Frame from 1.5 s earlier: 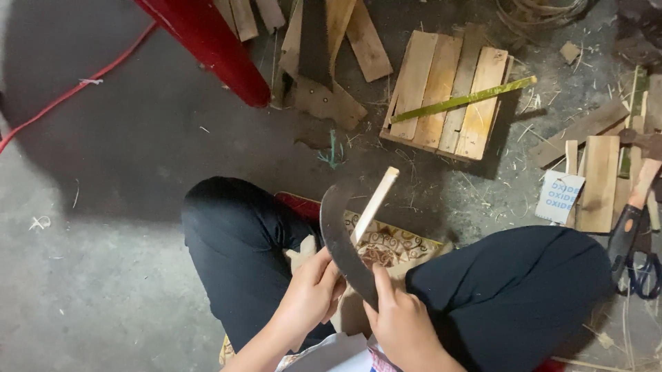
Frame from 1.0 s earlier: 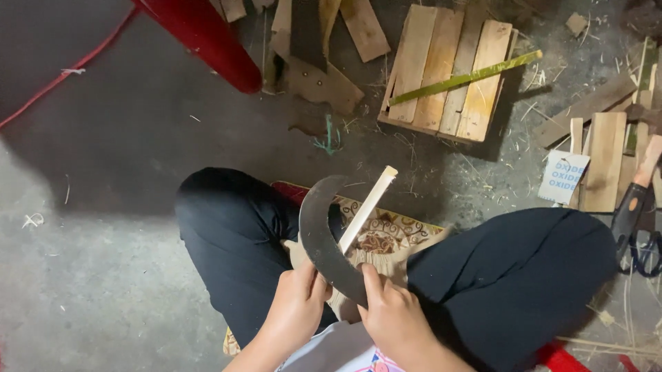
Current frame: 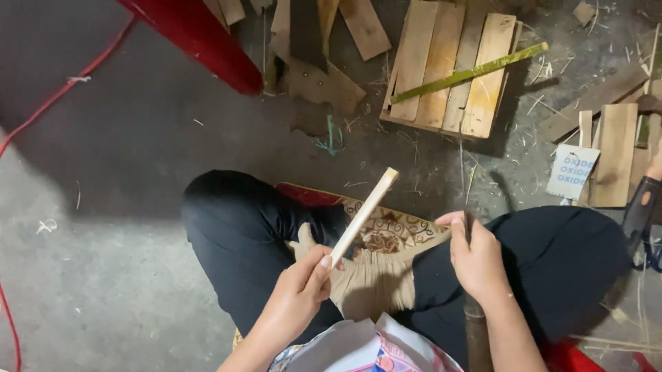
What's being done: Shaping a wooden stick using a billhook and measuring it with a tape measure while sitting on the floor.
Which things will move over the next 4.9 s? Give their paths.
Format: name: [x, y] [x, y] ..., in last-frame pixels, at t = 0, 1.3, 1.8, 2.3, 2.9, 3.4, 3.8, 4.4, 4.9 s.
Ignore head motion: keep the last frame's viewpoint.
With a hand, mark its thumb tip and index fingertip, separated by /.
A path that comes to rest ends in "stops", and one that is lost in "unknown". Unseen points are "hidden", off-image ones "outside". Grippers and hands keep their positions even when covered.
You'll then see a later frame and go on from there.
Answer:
billhook with curved blade and wooden handle: [470, 246] [380, 276] [371, 277] [381, 271] [386, 268] [452, 226] [445, 241] [417, 271] [376, 280]
pale shaved bamboo stick with green back: [343, 244] [351, 234] [341, 245] [331, 265] [334, 263] [328, 267] [330, 256] [336, 256] [337, 240]
left hand: [328, 257]/[340, 274] [332, 253]/[335, 278] [323, 264]/[323, 294] [321, 273]/[317, 306] [321, 272]/[318, 305] [318, 276]/[316, 307] [322, 263]/[339, 283] [336, 262]/[354, 245] [322, 269]/[323, 285]
right hand: [458, 217]/[438, 226] [376, 292]/[382, 258] [388, 286]/[384, 261] [401, 272]/[397, 252] [395, 283]/[389, 254] [445, 234]/[461, 207] [437, 232]/[437, 246] [410, 274]/[413, 247] [385, 295]/[382, 272]

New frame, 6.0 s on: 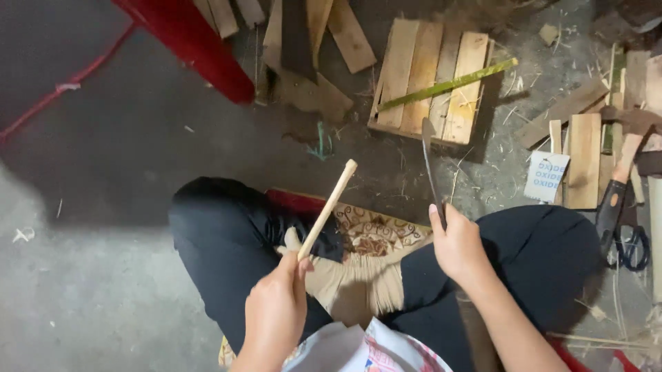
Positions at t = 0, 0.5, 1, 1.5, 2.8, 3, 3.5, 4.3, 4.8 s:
billhook with curved blade and wooden handle: [442, 218] [376, 272] [368, 274] [458, 189] [464, 223] [387, 236] [384, 236] [392, 248] [392, 248]
pale shaved bamboo stick with green back: [309, 242] [334, 225] [334, 236] [329, 267] [323, 232] [328, 236] [335, 232] [360, 243] [379, 253]
left hand: [307, 263]/[308, 272] [322, 263]/[327, 266] [315, 277]/[324, 259] [313, 302]/[307, 305] [318, 258]/[328, 272] [327, 247]/[342, 265] [332, 246]/[355, 253] [344, 259]/[371, 268] [359, 270]/[379, 283]
right hand: [433, 207]/[439, 229] [376, 288]/[381, 259] [376, 288]/[377, 262] [449, 188]/[452, 190] [456, 192]/[457, 224] [386, 236]/[386, 241] [363, 227]/[376, 228] [402, 201]/[391, 194] [425, 190]/[417, 194]

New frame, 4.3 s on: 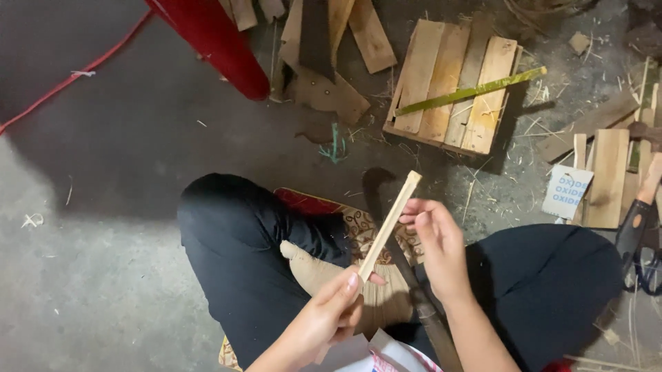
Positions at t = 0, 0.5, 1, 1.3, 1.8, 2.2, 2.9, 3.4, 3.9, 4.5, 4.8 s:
pale shaved bamboo stick with green back: [372, 256] [391, 267] [385, 257] [384, 259] [379, 250] [381, 240] [380, 242] [383, 247] [386, 247] [385, 252] [382, 255]
left hand: [355, 273]/[382, 282] [370, 285]/[390, 298] [366, 276]/[381, 273] [365, 276]/[383, 272] [364, 268]/[379, 262] [367, 262]/[384, 258] [370, 258]/[380, 264] [372, 264]/[380, 268] [372, 266]/[377, 273] [371, 271]/[377, 273] [370, 273]/[376, 275]
right hand: [419, 215]/[406, 206] [444, 204]/[434, 208] [450, 208]/[428, 217] [429, 210]/[416, 229] [409, 222]/[414, 237] [416, 220]/[409, 236] [380, 233]/[388, 249] [389, 224]/[389, 247] [394, 222]/[393, 245] [418, 216]/[403, 241] [418, 214]/[420, 242]

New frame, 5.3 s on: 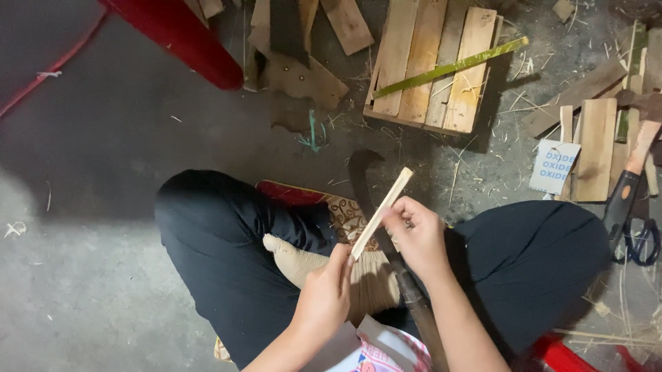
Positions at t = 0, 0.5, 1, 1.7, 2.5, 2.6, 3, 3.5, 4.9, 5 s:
pale shaved bamboo stick with green back: [361, 243] [360, 241] [358, 226] [361, 216] [361, 222] [362, 223] [358, 223] [359, 221] [363, 225] [364, 226]
left hand: [350, 260]/[353, 264] [351, 259]/[352, 260] [351, 240]/[354, 246] [350, 236]/[347, 239] [340, 252]/[346, 245] [341, 253]/[345, 248] [344, 249]/[346, 248] [341, 254]/[346, 246] [349, 251]/[351, 247] [348, 252]/[351, 247]
right hand: [386, 206]/[383, 220] [379, 209]/[382, 217] [397, 189]/[403, 186] [406, 177]/[413, 175] [398, 185]/[398, 197] [413, 183]/[412, 192] [406, 190]/[413, 179] [386, 185]/[390, 201] [404, 182]/[406, 188] [409, 181]/[412, 187]

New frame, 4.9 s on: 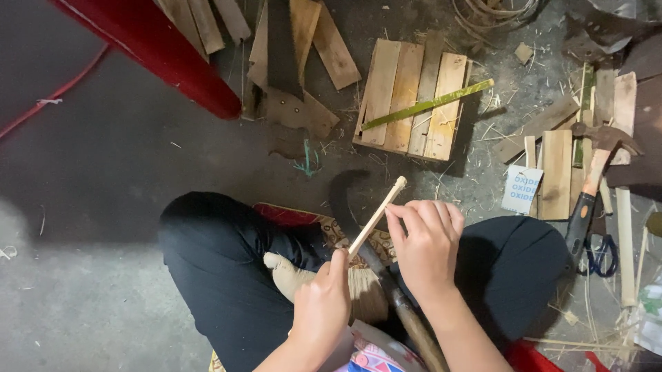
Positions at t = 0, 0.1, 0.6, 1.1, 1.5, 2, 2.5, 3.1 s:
billhook with curved blade and wooden handle: [373, 260] [373, 260] [373, 260] [373, 260] [373, 260] [369, 254] [416, 270] [461, 266]
pale shaved bamboo stick with green back: [355, 246] [355, 247] [353, 252] [337, 241] [332, 233] [331, 192] [426, 108] [404, 111]
left hand: [341, 270]/[343, 266] [341, 271]/[343, 266] [347, 264]/[343, 255] [331, 254]/[328, 238] [326, 249]/[324, 234] [330, 202]/[333, 200] [405, 114]/[408, 107] [389, 116]/[386, 110]
right hand: [390, 208]/[392, 214] [394, 207]/[397, 212] [379, 216]/[384, 214] [417, 210]/[410, 210] [429, 196]/[413, 209] [350, 261]/[372, 218] [410, 283]/[412, 243] [447, 274]/[460, 237]

